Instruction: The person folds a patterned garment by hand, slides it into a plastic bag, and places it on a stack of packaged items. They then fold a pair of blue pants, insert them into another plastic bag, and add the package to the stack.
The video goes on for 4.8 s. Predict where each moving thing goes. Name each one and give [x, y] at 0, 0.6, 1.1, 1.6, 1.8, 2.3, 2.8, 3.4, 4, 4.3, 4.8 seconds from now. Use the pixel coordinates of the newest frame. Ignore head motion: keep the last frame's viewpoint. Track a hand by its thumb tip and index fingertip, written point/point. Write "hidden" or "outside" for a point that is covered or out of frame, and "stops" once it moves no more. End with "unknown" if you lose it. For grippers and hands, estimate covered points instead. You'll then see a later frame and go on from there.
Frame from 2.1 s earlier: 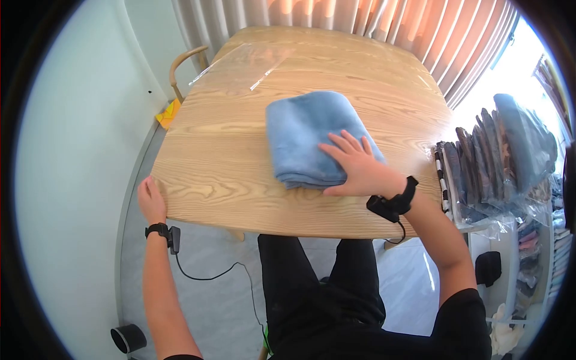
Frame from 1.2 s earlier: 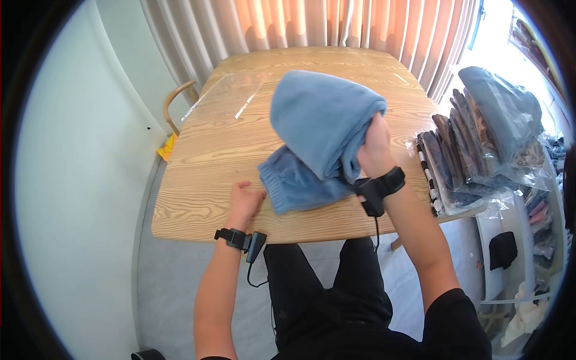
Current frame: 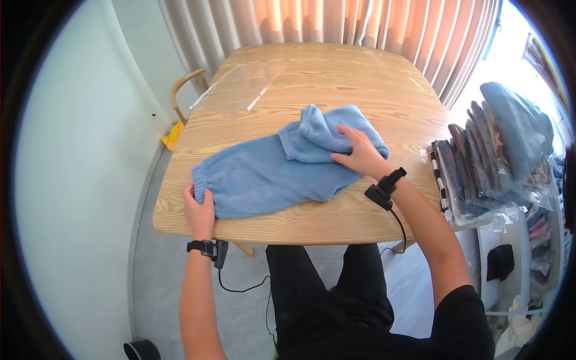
light blue fleece pants: [292, 165] [288, 165] [288, 167] [286, 167] [287, 169] [291, 148] [292, 159] [295, 161] [327, 235] [327, 272] [332, 191]
right hand: [337, 154]/[338, 127] [315, 142]/[310, 133] [315, 163]/[306, 144] [357, 134]/[368, 119] [372, 145]/[375, 144] [295, 185]/[278, 144] [297, 201]/[286, 169] unknown

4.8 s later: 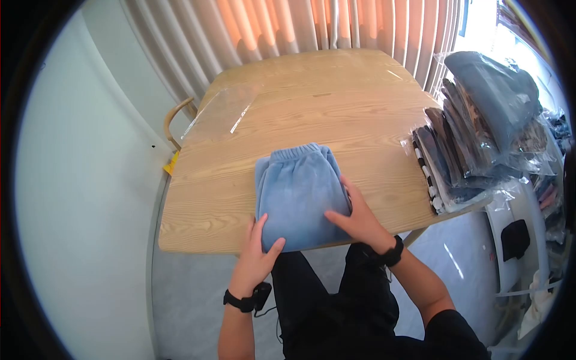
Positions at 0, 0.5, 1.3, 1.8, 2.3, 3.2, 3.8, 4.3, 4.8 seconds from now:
light blue fleece pants: [301, 198] [312, 180] [307, 135] [311, 133] [310, 137] [343, 207] [345, 253] [353, 251] [353, 262]
clear plastic bag: [222, 110] [222, 110] [224, 115] [231, 115] [224, 140] [252, 157] stops
left hand: [281, 240]/[263, 217] [265, 203]/[264, 191] [251, 158]/[234, 143] [251, 162]/[245, 132] [251, 165]/[239, 159] [307, 241]/[298, 224] [339, 283]/[316, 245] [365, 308]/[355, 264] [256, 216]/[248, 201]
right hand: [328, 212]/[338, 178] [310, 222]/[311, 188] [309, 170]/[308, 144] [307, 167]/[308, 143] [308, 166]/[309, 145] [376, 219]/[384, 198] [368, 268]/[369, 245] [349, 300]/[365, 242] [359, 306]/[361, 255]

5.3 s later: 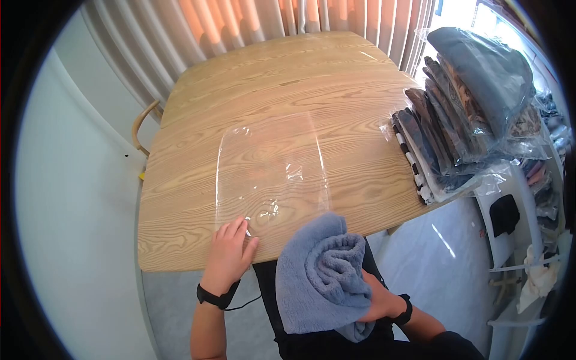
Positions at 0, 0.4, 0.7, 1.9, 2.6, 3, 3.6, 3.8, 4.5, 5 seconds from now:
light blue fleece pants: [324, 277] [315, 285] [310, 282] [325, 259] [349, 233] [330, 198] [304, 199] [301, 200] [291, 208] [290, 217]
clear plastic bag: [270, 178] [274, 194] [271, 195] [264, 179] [331, 153] [285, 157] [286, 187] [282, 189] [271, 194] [272, 201]
left hand: [257, 243]/[246, 223] [251, 239]/[248, 226] [260, 252]/[258, 240] [298, 297]/[317, 280] [320, 299]/[315, 286] [302, 265]/[286, 243] [292, 265]/[284, 257] [286, 265]/[281, 259] [283, 266]/[284, 262] [301, 266]/[306, 259]
right hand: [341, 320]/[335, 268] [338, 325]/[327, 276] [334, 311]/[333, 270] [332, 296]/[358, 238] [344, 270]/[378, 215] [333, 231]/[368, 173] [323, 258]/[329, 253] [320, 261]/[324, 253] [313, 261]/[314, 249] [309, 273]/[312, 259]

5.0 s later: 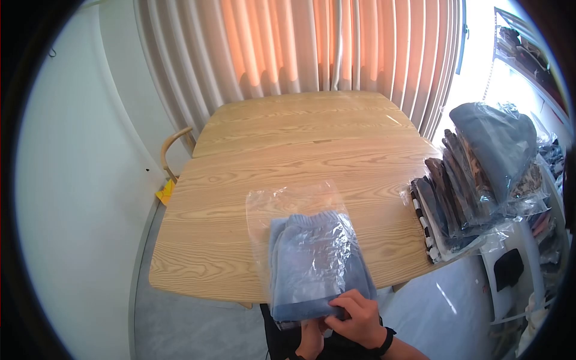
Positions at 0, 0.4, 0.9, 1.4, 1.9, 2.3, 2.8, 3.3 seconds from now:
light blue fleece pants: [319, 265] [319, 268] [313, 251] [308, 233] [314, 233] [317, 230] hidden hidden
clear plastic bag: [308, 250] [308, 253] [307, 252] [305, 250] [313, 249] [317, 242] hidden hidden
left hand: [316, 310]/[321, 304] [319, 311]/[323, 307] [319, 309]/[326, 311] [318, 309]/[325, 312] [273, 340]/[276, 329] [235, 281]/[228, 261] unknown
right hand: [330, 314]/[335, 302] [328, 321]/[333, 316] [323, 300]/[326, 298] [319, 290]/[317, 273] [368, 309]/[372, 298] [358, 268]/[369, 246] unknown

